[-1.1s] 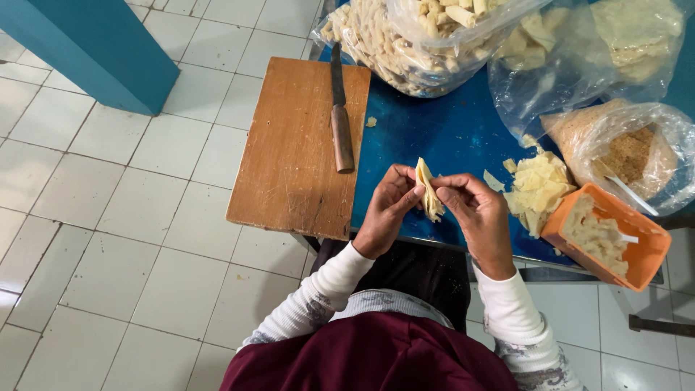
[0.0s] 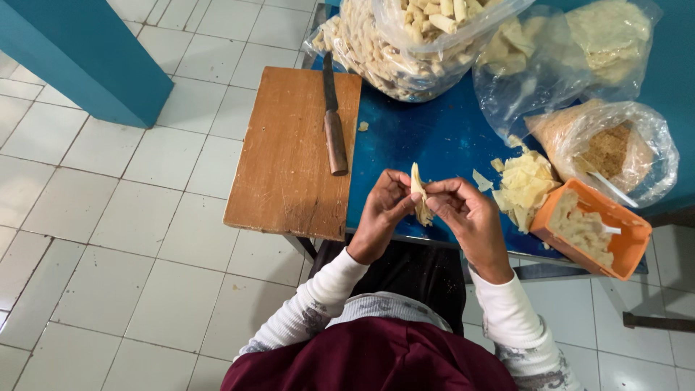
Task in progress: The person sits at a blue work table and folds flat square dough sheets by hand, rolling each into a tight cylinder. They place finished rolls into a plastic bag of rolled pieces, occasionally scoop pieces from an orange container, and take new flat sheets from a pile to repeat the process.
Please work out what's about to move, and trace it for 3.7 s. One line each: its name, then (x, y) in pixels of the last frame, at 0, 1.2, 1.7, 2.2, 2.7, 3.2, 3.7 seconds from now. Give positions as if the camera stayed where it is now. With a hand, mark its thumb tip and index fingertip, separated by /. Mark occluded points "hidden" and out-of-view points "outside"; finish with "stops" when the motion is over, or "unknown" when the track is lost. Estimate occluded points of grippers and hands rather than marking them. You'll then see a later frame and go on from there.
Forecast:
stack of yellow dough sheets: (419, 195) (417, 193) (403, 193) (398, 189) (413, 184) (419, 192) (422, 194)
single thin dough sheet: hidden hidden (441, 179) (439, 147) stops
left hand: (416, 194)/(409, 184) (421, 195)/(412, 183) (394, 191)/(394, 183) (391, 192)/(388, 184) (392, 179)/(402, 183) (414, 188)/(411, 183) (415, 192)/(415, 186)
right hand: (431, 199)/(427, 193) (432, 196)/(430, 186) (463, 168)/(458, 166) (444, 164)/(437, 154) (413, 200)/(419, 182) (431, 193)/(426, 191) (440, 189)/(433, 191)

